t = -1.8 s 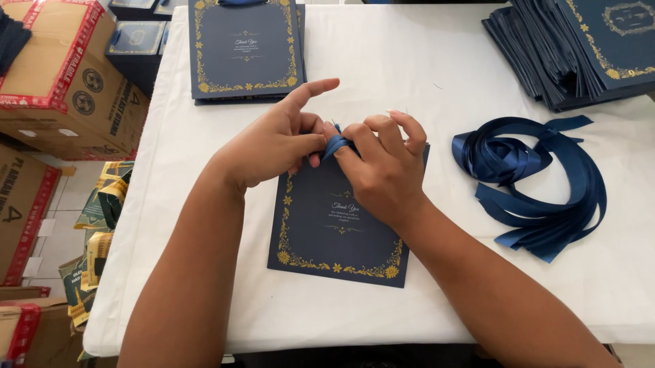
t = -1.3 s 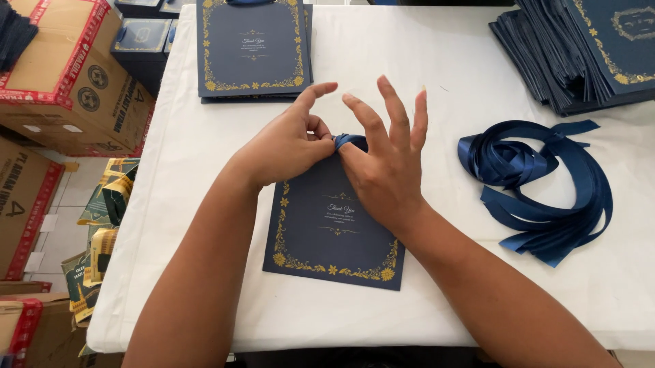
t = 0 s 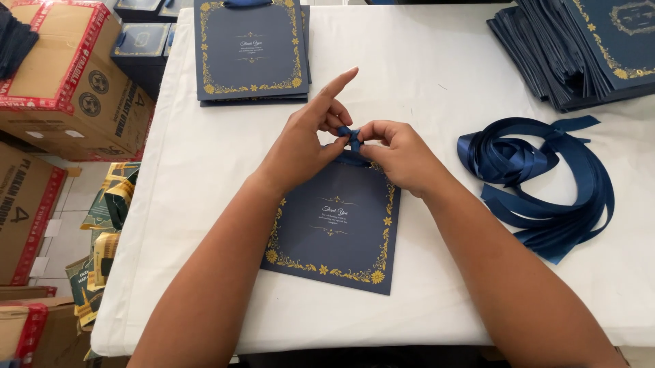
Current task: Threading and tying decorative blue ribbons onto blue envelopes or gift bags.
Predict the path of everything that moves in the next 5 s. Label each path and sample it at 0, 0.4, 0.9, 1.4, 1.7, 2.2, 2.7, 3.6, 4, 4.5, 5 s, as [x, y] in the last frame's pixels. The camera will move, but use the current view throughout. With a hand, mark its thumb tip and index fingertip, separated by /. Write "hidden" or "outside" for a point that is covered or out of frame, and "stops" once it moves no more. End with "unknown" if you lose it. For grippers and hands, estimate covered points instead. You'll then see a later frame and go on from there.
navy gift bag with gold floral border: [334, 219] [334, 219] [339, 217] [343, 217] [343, 219] [344, 219] [346, 221] [350, 223] stops
knotted blue satin ribbon handle: [352, 143] [351, 137] [366, 135] [363, 135] [358, 132] [353, 130] [357, 133] [356, 131] [355, 127] stops
left hand: [344, 141]/[351, 71] [344, 138]/[349, 70] [352, 133]/[343, 60] [357, 126]/[357, 123] [348, 125]/[352, 128] [345, 125]/[349, 128] [347, 128]/[350, 130] [345, 126]/[347, 130] [345, 124]/[348, 129] [347, 123]/[349, 125] [347, 116]/[347, 122]
right hand: [360, 152]/[349, 147] [358, 142]/[356, 144] [366, 128]/[362, 125] [362, 128]/[365, 125] [360, 128]/[358, 122] [362, 127]/[355, 125] [363, 132]/[362, 129] [365, 129]/[359, 128] [363, 123]/[361, 123] [367, 125]/[362, 126] [360, 117]/[354, 125]

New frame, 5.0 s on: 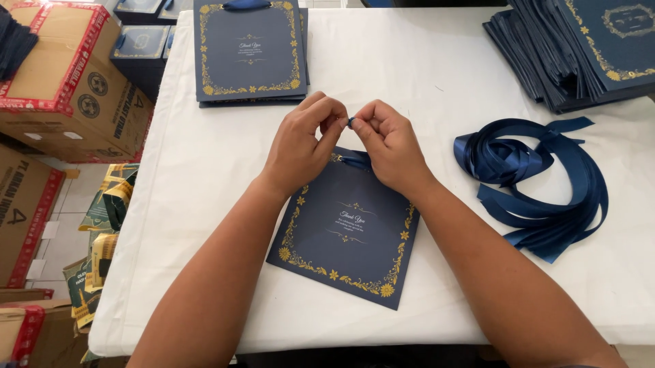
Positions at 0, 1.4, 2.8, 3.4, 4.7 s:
navy gift bag with gold floral border: [349, 225] [346, 225] [344, 219] [451, 255] [420, 241]
knotted blue satin ribbon handle: [352, 127] [350, 134] [372, 134] [509, 264] [416, 258]
left hand: [344, 117]/[344, 123] [342, 136]/[342, 127] [351, 152]/[351, 137] [379, 268]/[370, 289] [386, 262]/[387, 240]
right hand: [357, 118]/[351, 126] [353, 129]/[350, 131] [373, 108]/[372, 110] [614, 209]/[642, 184] [441, 289]/[454, 226]

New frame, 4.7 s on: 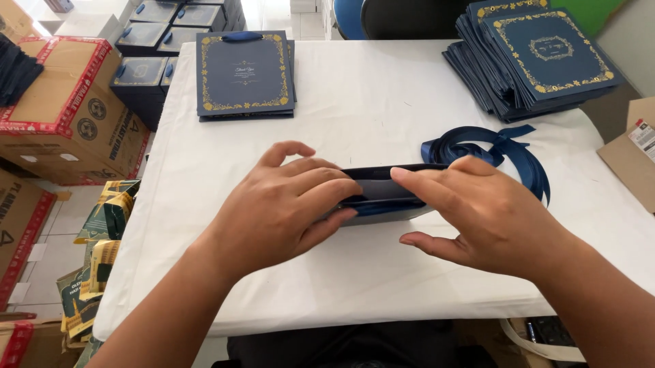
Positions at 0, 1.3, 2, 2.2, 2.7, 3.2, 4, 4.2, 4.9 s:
navy gift bag with gold floral border: [381, 196] [349, 204] [348, 206] [348, 206] [351, 206] stops
blue satin ribbon strip: hidden hidden hidden [538, 140] [573, 135] [632, 127] [430, 206] [443, 188] [388, 199]
bundle of blue satin ribbons: [489, 153] [489, 153] [486, 181] [494, 178] [489, 170] [482, 162] stops
left hand: [353, 208]/[353, 191] [370, 195]/[363, 157] [368, 193]/[364, 160] [367, 193]/[364, 160] [367, 194]/[364, 159] [366, 193]/[363, 151] [365, 206]/[351, 216] [367, 192]/[366, 201] [355, 185]/[354, 180]
right hand: [401, 239]/[402, 177] [420, 198]/[424, 179] [531, 147]/[534, 154] [541, 129]/[536, 137] unknown

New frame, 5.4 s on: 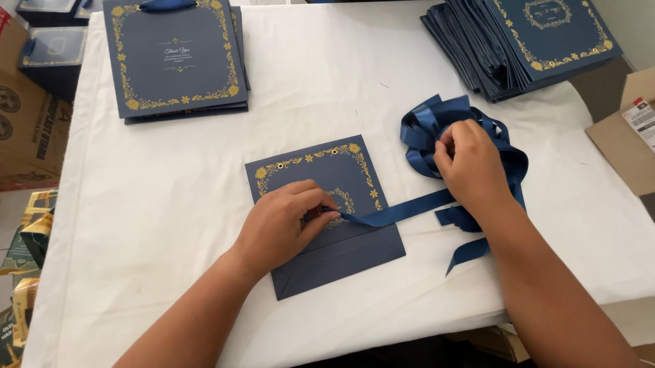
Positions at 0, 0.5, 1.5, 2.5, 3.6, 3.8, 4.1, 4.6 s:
blue satin ribbon strip: [414, 208] [420, 206] [423, 200] [419, 183] [443, 192] [440, 188] stops
bundle of blue satin ribbons: [468, 153] [446, 141] [455, 122] [451, 125] [472, 133] stops
left hand: [332, 216]/[331, 210] [332, 217]/[330, 211] [333, 219]/[331, 214] [334, 219]/[331, 218] [316, 190]/[316, 189] [319, 193]/[320, 188] stops
right hand: [440, 145]/[446, 149] [447, 145]/[451, 152] [493, 93]/[498, 100] [436, 90]/[449, 89] [332, 192]/[332, 190] [326, 200]/[326, 202] [335, 194]/[332, 199] [331, 193]/[330, 196]

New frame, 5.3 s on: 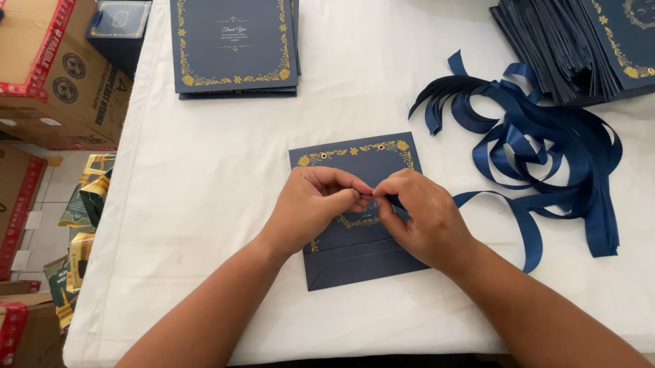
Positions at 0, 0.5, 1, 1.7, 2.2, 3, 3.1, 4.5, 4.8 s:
navy gift bag with gold floral border: [365, 210] [365, 210] [365, 210] [365, 210] [380, 231] [388, 236] [389, 238] [378, 258] [371, 256]
blue satin ribbon strip: [507, 204] [509, 204] [508, 198] [531, 205] [531, 200] [528, 204] [529, 203] [401, 191] [394, 191]
left hand: [359, 196]/[370, 192] [362, 196]/[372, 191] [365, 191]/[368, 192] [381, 160]/[365, 134] [378, 169]/[378, 154] [383, 176]/[387, 167] [383, 176]/[388, 166] [337, 120]/[339, 114] [313, 115]/[308, 90]
right hand: [376, 198]/[374, 191] [378, 187]/[374, 190] [378, 194]/[376, 192] [412, 155]/[412, 156] [409, 163]/[413, 167] [407, 168]/[411, 172] [412, 166]/[418, 169] [381, 207]/[397, 179] [390, 204]/[393, 164]

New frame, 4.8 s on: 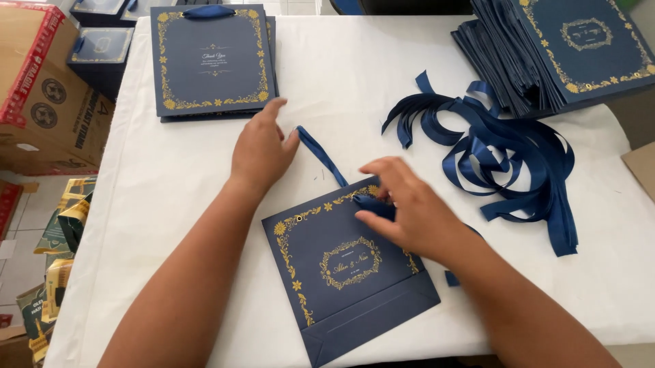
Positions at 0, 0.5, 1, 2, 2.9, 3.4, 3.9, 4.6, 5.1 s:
blue satin ribbon strip: [368, 202] [377, 149] [262, 134] [272, 160] [273, 154] [320, 195] [354, 192] stops
left hand: [291, 133]/[286, 110] [365, 151]/[375, 158] [206, 56]/[256, 76] [259, 146]/[231, 118] [215, 117]/[242, 116] [325, 178]/[313, 181] [333, 183]/[322, 193] [316, 179]/[316, 177] [320, 184]/[320, 171]
right hand: [366, 214]/[366, 177] [382, 206]/[374, 198] [361, 198]/[351, 154] [347, 203]/[367, 193] [357, 159]/[351, 141] [326, 202]/[318, 171] [338, 192]/[323, 166] [326, 182]/[331, 181] [330, 181]/[331, 188]

